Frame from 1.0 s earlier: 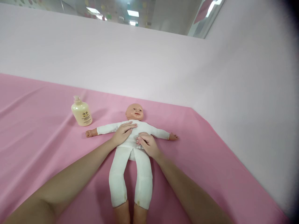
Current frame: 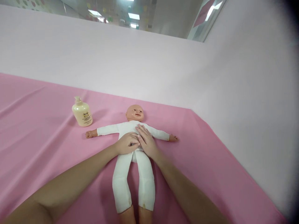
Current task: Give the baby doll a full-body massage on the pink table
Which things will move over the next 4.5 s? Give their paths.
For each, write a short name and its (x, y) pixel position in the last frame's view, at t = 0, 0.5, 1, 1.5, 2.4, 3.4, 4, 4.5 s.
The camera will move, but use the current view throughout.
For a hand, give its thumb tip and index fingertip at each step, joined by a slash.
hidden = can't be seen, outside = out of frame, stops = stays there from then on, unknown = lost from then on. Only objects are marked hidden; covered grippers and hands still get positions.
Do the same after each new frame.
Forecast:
left hand: (141, 143)/(140, 150) (134, 131)/(139, 129) (134, 132)/(140, 127) (130, 128)/(130, 121) (138, 139)/(139, 144) (130, 127)/(134, 127) (132, 130)/(137, 126) (141, 149)/(148, 151)
right hand: (138, 136)/(135, 128) (143, 135)/(141, 135) (134, 147)/(127, 141) (141, 135)/(142, 143) (141, 135)/(139, 125) (143, 136)/(142, 140) (145, 135)/(139, 143) (151, 130)/(143, 130)

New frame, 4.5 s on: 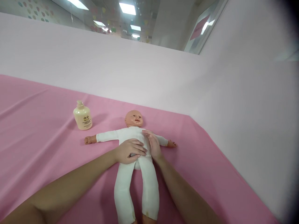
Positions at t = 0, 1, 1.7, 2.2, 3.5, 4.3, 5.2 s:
left hand: (139, 154)/(146, 156) (127, 132)/(129, 128) (120, 131)/(121, 126) (123, 132)/(124, 128) (130, 138)/(132, 130) (117, 124)/(115, 125) (122, 131)/(126, 125)
right hand: (149, 135)/(141, 135) (142, 136)/(145, 131) (151, 138)/(152, 137) unknown

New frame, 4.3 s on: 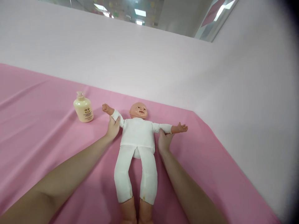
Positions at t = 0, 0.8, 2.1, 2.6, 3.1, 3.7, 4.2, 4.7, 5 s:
left hand: (119, 116)/(118, 117) (124, 124)/(128, 118) (124, 120)/(117, 116) (124, 121)/(120, 116) (123, 125)/(128, 117) (125, 123)/(126, 115) (121, 116)/(113, 112) (123, 119)/(120, 108) (125, 125)/(135, 119)
right hand: (162, 128)/(169, 124) (155, 131)/(154, 121) unknown

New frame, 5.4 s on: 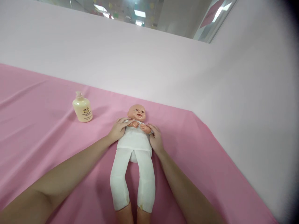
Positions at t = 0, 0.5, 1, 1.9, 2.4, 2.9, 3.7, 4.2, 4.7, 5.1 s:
left hand: (122, 126)/(134, 121) (119, 117)/(115, 110) (121, 119)/(113, 111) (122, 125)/(130, 117) (122, 119)/(120, 112) (123, 121)/(118, 114) (122, 126)/(130, 117) (121, 127)/(130, 118) (121, 120)/(113, 109) (119, 116)/(115, 111)
right hand: (152, 134)/(146, 126) (156, 129)/(163, 122) (153, 129)/(163, 121) (152, 133)/(146, 123) (151, 129)/(152, 121) (152, 129)/(163, 119) (151, 132)/(150, 121) (151, 134)/(146, 124) (162, 127)/(170, 122) (161, 127)/(168, 120)

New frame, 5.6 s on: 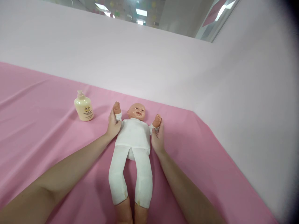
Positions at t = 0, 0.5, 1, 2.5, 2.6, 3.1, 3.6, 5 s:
left hand: (121, 120)/(117, 107) (122, 125)/(131, 117) (122, 122)/(126, 116) (127, 125)/(133, 119) (128, 125)/(132, 118) (122, 117)/(121, 116) (123, 117)/(121, 117) (120, 116)/(117, 109)
right hand: (154, 127)/(162, 118) (151, 133)/(145, 123) (157, 129)/(164, 119) (151, 134)/(143, 123) (151, 134)/(145, 122) (157, 126)/(161, 119) stops

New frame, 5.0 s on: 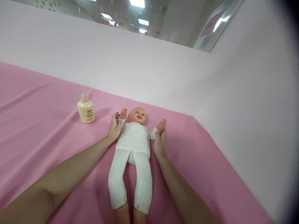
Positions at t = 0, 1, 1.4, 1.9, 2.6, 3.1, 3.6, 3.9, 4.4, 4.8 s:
left hand: (121, 120)/(119, 113) (122, 127)/(131, 119) (121, 128)/(131, 121) (122, 122)/(120, 114) (122, 124)/(118, 114) (122, 129)/(131, 121) (122, 128)/(131, 120) (124, 126)/(126, 117) (123, 122)/(119, 117) (123, 125)/(123, 117)
right hand: (158, 131)/(163, 124) (150, 136)/(147, 127) (150, 137)/(146, 127) (154, 132)/(157, 126) (156, 130)/(160, 123) (151, 135)/(149, 127) (150, 135)/(147, 128) (150, 133)/(151, 127) (152, 132)/(163, 124) (151, 133)/(153, 127)

